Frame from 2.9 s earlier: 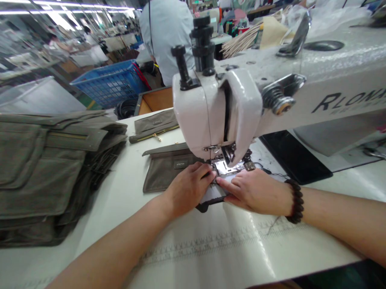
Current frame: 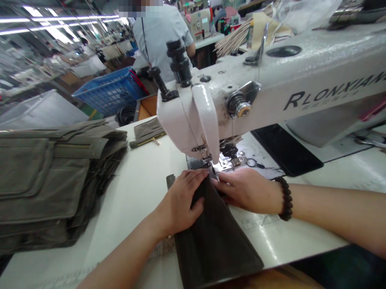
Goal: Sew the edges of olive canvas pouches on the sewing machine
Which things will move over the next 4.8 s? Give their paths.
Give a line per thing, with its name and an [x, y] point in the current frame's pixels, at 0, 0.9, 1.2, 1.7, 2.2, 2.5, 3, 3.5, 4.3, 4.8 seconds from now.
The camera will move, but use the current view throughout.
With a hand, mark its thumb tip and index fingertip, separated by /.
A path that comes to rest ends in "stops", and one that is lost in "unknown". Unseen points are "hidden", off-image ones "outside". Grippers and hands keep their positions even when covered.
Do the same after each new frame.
olive canvas zipper pouch: [211, 233] [213, 228] [213, 228] [202, 210] [201, 217] [198, 213] [199, 210] [204, 215] stops
left hand: [200, 197]/[210, 173] [204, 203]/[215, 179] [206, 203]/[216, 182] [226, 246]/[227, 214] [212, 269]/[223, 260] [197, 253]/[212, 243] [200, 256]/[219, 232] [228, 267]/[239, 249] [234, 272]/[241, 252] [238, 276]/[236, 268]
right hand: [221, 198]/[214, 185] [226, 205]/[224, 204] [227, 204]/[225, 203] [238, 217]/[233, 213] [252, 279]/[241, 257] [240, 272]/[227, 237] [238, 267]/[224, 228] [261, 287]/[253, 268] outside/[252, 273] outside/[252, 275]

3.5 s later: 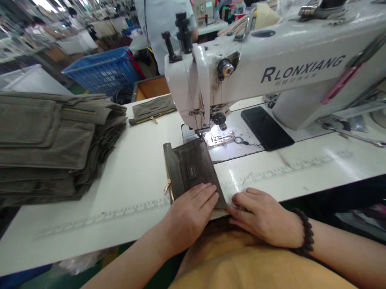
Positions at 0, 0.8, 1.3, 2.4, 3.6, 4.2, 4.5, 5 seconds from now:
olive canvas zipper pouch: [194, 175] [195, 175] [195, 175] [192, 174] [184, 145] [179, 136] [177, 133] [178, 131]
left hand: [210, 207]/[219, 197] [214, 211]/[220, 200] [217, 215]/[216, 212] [209, 216]/[218, 203] [200, 169]/[206, 165] [196, 154]/[203, 151] [196, 152]/[201, 148] [198, 148]/[202, 148]
right hand: [232, 218]/[229, 210] [231, 225]/[227, 214] [233, 225]/[227, 215] [229, 211]/[226, 214] [209, 167]/[217, 173] [205, 153]/[210, 158] [208, 153]/[210, 156] [209, 158]/[213, 159]

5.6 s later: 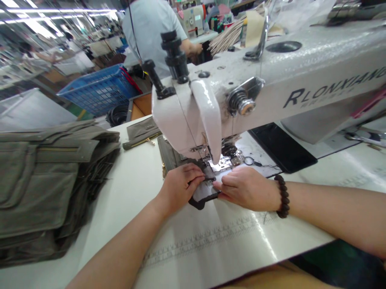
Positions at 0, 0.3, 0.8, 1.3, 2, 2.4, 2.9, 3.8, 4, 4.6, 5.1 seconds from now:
olive canvas zipper pouch: [179, 159] [179, 158] [179, 160] [179, 160] [179, 160] [179, 159] [179, 158] [173, 152] [173, 152] [170, 151] [189, 212]
left hand: [203, 177]/[206, 177] [199, 172]/[204, 168] [201, 179]/[207, 173] [200, 178]/[207, 172] [201, 183]/[210, 178] [204, 184]/[210, 178] [203, 183]/[208, 179] [200, 169]/[205, 167] [200, 169]/[204, 166] [197, 166]/[199, 164] [206, 213]/[209, 208]
right hand: [218, 195]/[218, 188] [217, 196]/[213, 184] [218, 196]/[214, 180] [218, 194]/[214, 177] [218, 194]/[224, 187] [219, 195]/[213, 178] [220, 193]/[214, 180] [220, 193]/[215, 179] [220, 193]/[216, 179] [219, 192]/[215, 179] [225, 191]/[216, 184]

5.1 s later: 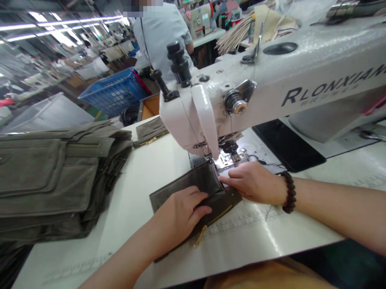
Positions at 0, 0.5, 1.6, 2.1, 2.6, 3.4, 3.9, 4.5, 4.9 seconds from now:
olive canvas zipper pouch: [193, 205] [193, 201] [192, 201] [191, 202] [189, 201] [182, 187] [181, 174] [180, 169] [182, 170]
left hand: [208, 206]/[212, 202] [211, 187]/[212, 173] [217, 197]/[219, 182] [224, 219]/[223, 194] [219, 217]/[224, 193] [216, 196]/[218, 177] [213, 183]/[214, 169] [205, 173]/[210, 173] [207, 180]/[211, 168]
right hand: [228, 187]/[219, 180] [231, 186]/[222, 179] [237, 192]/[228, 188] [242, 209]/[246, 195] [237, 209]/[245, 209] [229, 188]/[230, 187] [226, 173]/[227, 175] [227, 168]/[228, 164] [236, 180]/[239, 176]

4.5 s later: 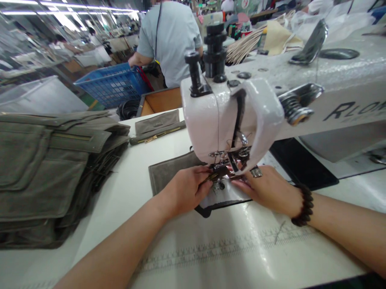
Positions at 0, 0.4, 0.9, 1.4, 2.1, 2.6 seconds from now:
left hand: [211, 182]/[215, 182] [212, 190]/[216, 177] [209, 191]/[215, 181] [208, 194]/[215, 187] [210, 192]/[214, 187] [209, 187]/[213, 181]
right hand: [235, 179]/[236, 174] [246, 195]/[250, 189] [235, 180]/[230, 182] [242, 182]/[232, 189] [234, 183]/[229, 184] [239, 179]/[227, 177]

